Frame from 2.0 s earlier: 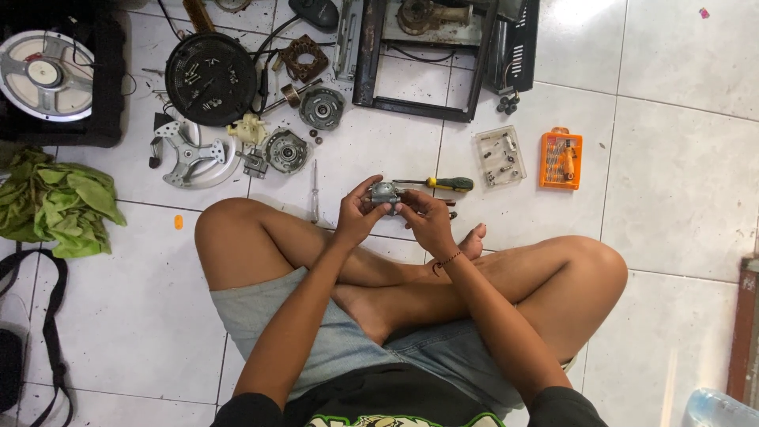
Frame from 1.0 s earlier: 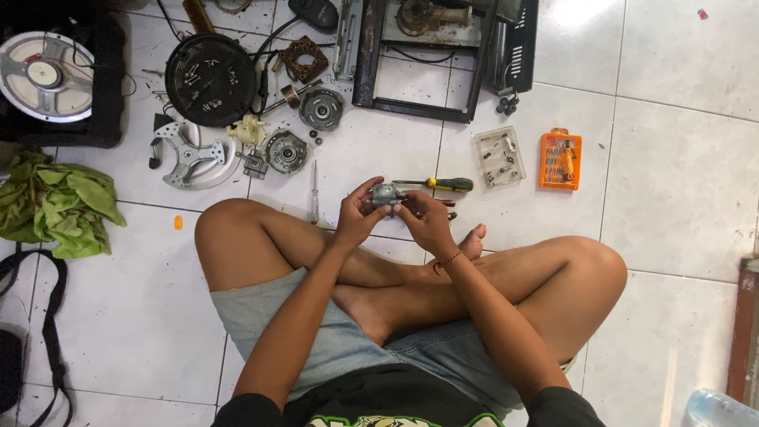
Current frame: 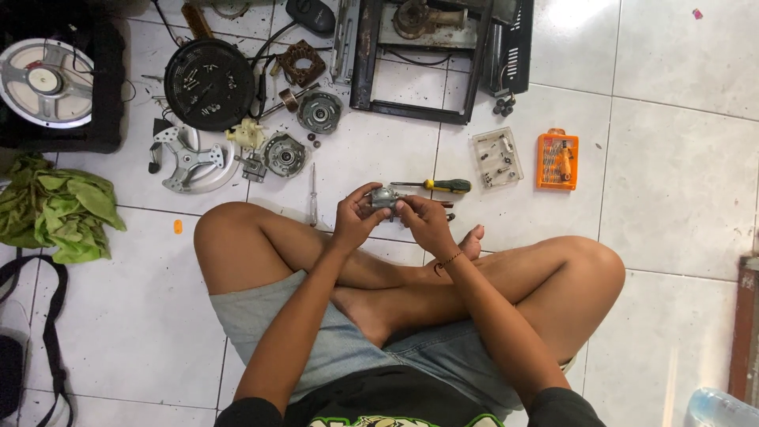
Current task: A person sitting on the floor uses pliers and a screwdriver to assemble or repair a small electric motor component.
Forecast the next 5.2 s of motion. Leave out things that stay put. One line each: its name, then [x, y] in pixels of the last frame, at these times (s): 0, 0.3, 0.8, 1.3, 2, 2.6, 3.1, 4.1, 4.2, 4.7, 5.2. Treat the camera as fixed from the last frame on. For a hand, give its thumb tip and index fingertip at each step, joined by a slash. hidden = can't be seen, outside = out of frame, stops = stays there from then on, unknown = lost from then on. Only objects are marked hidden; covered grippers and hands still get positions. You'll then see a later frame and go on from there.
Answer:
right hand: [399, 203]/[395, 205] [399, 203]/[396, 196] [399, 201]/[402, 218] [403, 206]/[403, 206] [400, 201]/[399, 223] [396, 209]/[402, 216] [397, 206]/[400, 224] [395, 212]/[389, 206] [399, 210]/[393, 203] [406, 201]/[403, 191] [396, 206]/[394, 199]

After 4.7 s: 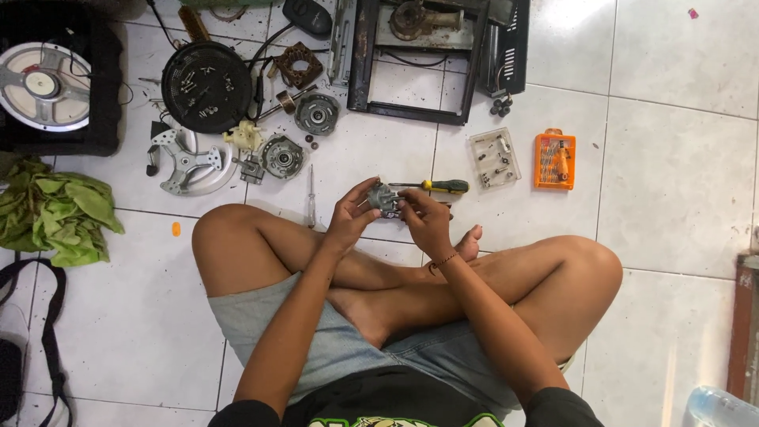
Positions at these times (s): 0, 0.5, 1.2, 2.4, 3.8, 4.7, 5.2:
left hand: [383, 215]/[375, 180] [383, 210]/[376, 178] [371, 203]/[371, 187] [374, 204]/[374, 189] [381, 209]/[388, 196] stops
right hand: [403, 203]/[400, 193] [393, 209]/[391, 202] [520, 167]/[518, 159] [517, 161]/[512, 160] [404, 201]/[397, 203] [405, 209]/[394, 203] [405, 210]/[395, 201]

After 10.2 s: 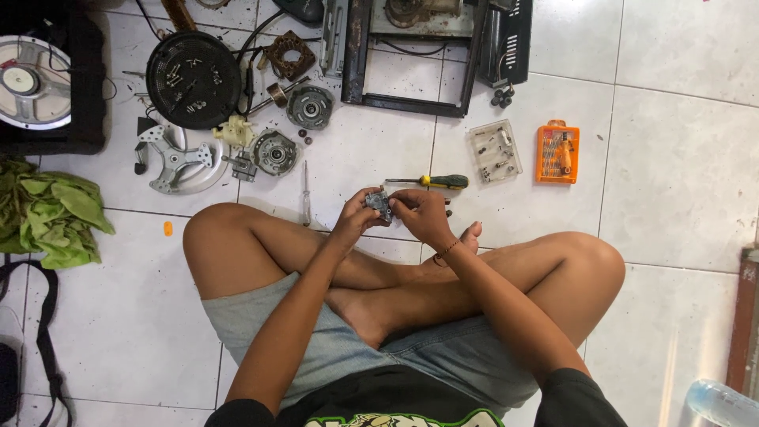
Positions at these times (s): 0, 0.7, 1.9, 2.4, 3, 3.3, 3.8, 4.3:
left hand: [376, 212]/[379, 191] [377, 212]/[379, 189] [377, 210]/[379, 188] [377, 211]/[380, 188] [381, 212]/[382, 188] [384, 214]/[384, 189] [380, 208]/[375, 192] [392, 219]/[375, 189]
right hand: [394, 202]/[392, 198] [394, 200]/[391, 196] [520, 152]/[514, 151] [520, 155]/[513, 153] [406, 197]/[407, 195] [399, 203]/[399, 201] stops

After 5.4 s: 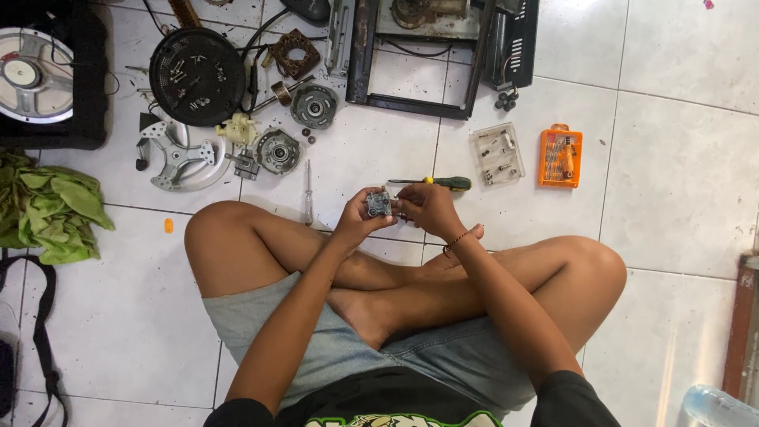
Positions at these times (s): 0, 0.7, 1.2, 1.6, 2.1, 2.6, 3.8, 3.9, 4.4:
left hand: [392, 220]/[383, 192] [393, 223]/[386, 192] [393, 216]/[375, 185] stops
right hand: [401, 205]/[401, 198] [400, 206]/[400, 199] [399, 200]/[397, 190] [391, 203]/[389, 194] [392, 206]/[388, 198] [393, 206]/[389, 198] [389, 208]/[388, 196] [390, 209]/[388, 197] [421, 181]/[424, 169]

